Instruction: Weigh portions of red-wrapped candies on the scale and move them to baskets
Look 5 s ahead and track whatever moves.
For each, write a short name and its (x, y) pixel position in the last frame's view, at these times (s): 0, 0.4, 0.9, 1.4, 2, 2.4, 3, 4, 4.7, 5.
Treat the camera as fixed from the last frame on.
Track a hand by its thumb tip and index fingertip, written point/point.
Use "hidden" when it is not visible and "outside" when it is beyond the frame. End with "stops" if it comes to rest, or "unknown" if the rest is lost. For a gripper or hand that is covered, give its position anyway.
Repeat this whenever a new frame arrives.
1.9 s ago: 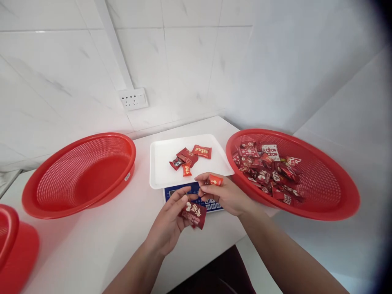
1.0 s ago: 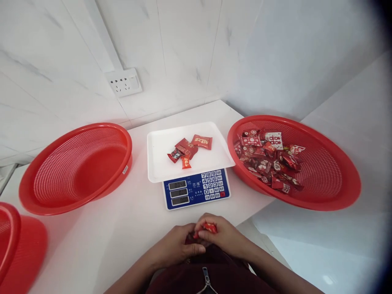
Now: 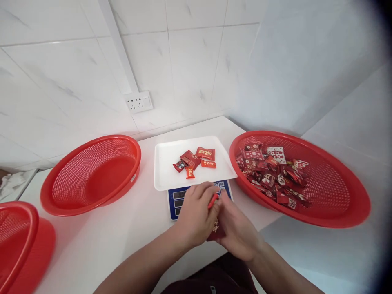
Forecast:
small orange-red candy: (208, 163) (208, 163) (208, 163) (208, 163) (177, 157) (153, 152) hidden hidden hidden hidden
red candy packet with gold lettering: (205, 153) (205, 153) (205, 153) (205, 153) (211, 153) (175, 163) (103, 183) (103, 183) hidden hidden
small bunch of red candies: (188, 162) (189, 158) (190, 154) (151, 166) (87, 187) (87, 187) (87, 187) hidden hidden hidden
dark red candy packets with white print: (215, 224) (259, 185) (256, 175) (261, 173) (260, 170) (264, 173) (203, 155) (196, 161) stops
handful of red-wrapped candies: hidden hidden hidden hidden hidden hidden hidden hidden (280, 166) (276, 155)
left hand: (219, 199)/(219, 189) (213, 184)/(203, 154) (186, 159)/(184, 158) (143, 157)/(135, 144) (213, 160)/(212, 154) (150, 145)/(151, 150) (173, 176)/(171, 164) (187, 198)/(187, 185) (193, 198)/(194, 188) (216, 193)/(212, 175)
right hand: (216, 191)/(195, 193) (254, 165)/(251, 165) (253, 160)/(250, 158) (264, 158)/(263, 156) (261, 158)/(258, 156) (264, 156)/(262, 156) (201, 143)/(197, 139) (267, 192)/(252, 171) (274, 172)/(271, 167) (268, 159)/(270, 152)

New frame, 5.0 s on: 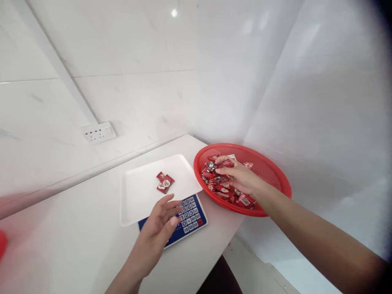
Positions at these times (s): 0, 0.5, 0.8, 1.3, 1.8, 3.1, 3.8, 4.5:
handful of red-wrapped candies: (220, 166) (162, 211) (154, 210) (142, 233) (166, 248) (164, 243) (149, 236) (164, 263)
long dark red candy packet: hidden hidden (168, 201) (177, 180) (177, 185) hidden hidden hidden
small red and black candy: hidden hidden hidden hidden (167, 232) (166, 222) (151, 186) (151, 186)
left hand: (175, 214)/(174, 196) (154, 200)/(167, 199) (146, 201)/(154, 200) (136, 215)/(142, 215) (161, 229)/(165, 227) (165, 230)/(164, 221) (150, 226)/(144, 215) (175, 264)/(163, 248)
right hand: (215, 170)/(217, 164) (165, 215)/(155, 192) (163, 203)/(156, 191) (176, 183)/(176, 165) (176, 208)/(170, 197) (164, 219)/(157, 216) (157, 231)/(150, 225) (168, 252)/(162, 252)

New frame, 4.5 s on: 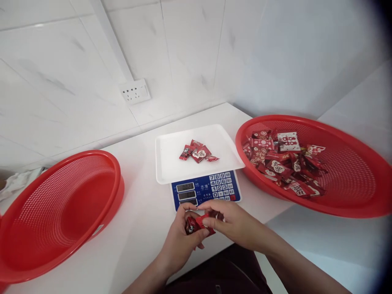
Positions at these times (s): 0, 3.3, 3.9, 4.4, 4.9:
handful of red-wrapped candies: (199, 223) (196, 233) (204, 249) hidden hidden
white and red candy packet: (288, 141) (264, 122) (188, 142) stops
red candy with dark label: hidden hidden hidden (214, 234) (208, 203)
left hand: (210, 227)/(197, 211) (216, 237)/(211, 227) (213, 257)/(200, 203) (224, 246)/(220, 224) (208, 227)/(209, 221)
right hand: (204, 216)/(197, 213) (267, 126)/(261, 125) (213, 230)/(204, 226) (220, 231)/(224, 235) (213, 203)/(219, 213)

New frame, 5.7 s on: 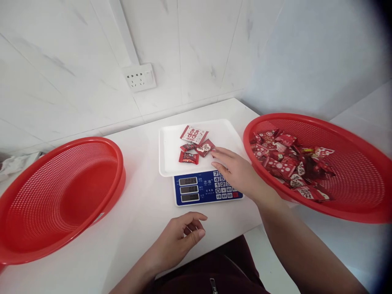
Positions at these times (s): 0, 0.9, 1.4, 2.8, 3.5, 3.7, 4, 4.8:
left hand: (203, 231)/(207, 221) (208, 236)/(213, 226) (223, 278)/(228, 256) (201, 293)/(209, 269) (182, 210)/(184, 193) (182, 173)/(184, 160) (182, 143)/(182, 135) (197, 138)/(196, 128)
right hand: (214, 161)/(208, 152) (264, 187)/(258, 171) (249, 214)/(240, 200) (233, 213)/(227, 206) (233, 212)/(227, 206) (233, 213)/(227, 207) (245, 209)/(237, 203) (264, 174)/(261, 160)

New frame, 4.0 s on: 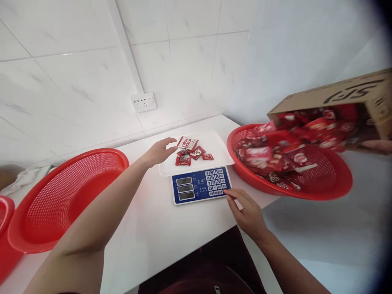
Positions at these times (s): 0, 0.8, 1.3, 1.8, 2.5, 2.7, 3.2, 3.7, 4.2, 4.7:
white and red candy packet: (187, 143) (190, 142) (189, 143) (178, 140) (179, 152) (179, 153) (180, 153) (180, 153) (180, 152) hidden
left hand: (178, 146)/(178, 141) (190, 145)/(190, 137) (189, 142)/(188, 138) (179, 139)/(176, 137) (184, 147)/(181, 147) (183, 148)/(181, 147) (184, 149)/(182, 147) (186, 152)/(183, 151) (186, 149)/(184, 148) unknown
right hand: (230, 197)/(224, 192) (243, 169)/(241, 159) (246, 169)/(241, 158) stops

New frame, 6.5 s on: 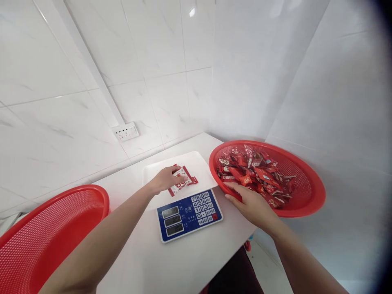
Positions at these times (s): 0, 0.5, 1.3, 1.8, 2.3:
white and red candy packet: (179, 180) (184, 182) (176, 177) (180, 163) (165, 183)
left hand: (187, 179)/(182, 175) (191, 181)/(186, 176) (180, 173)/(180, 170) (185, 163)/(180, 159) (172, 183)/(166, 180)

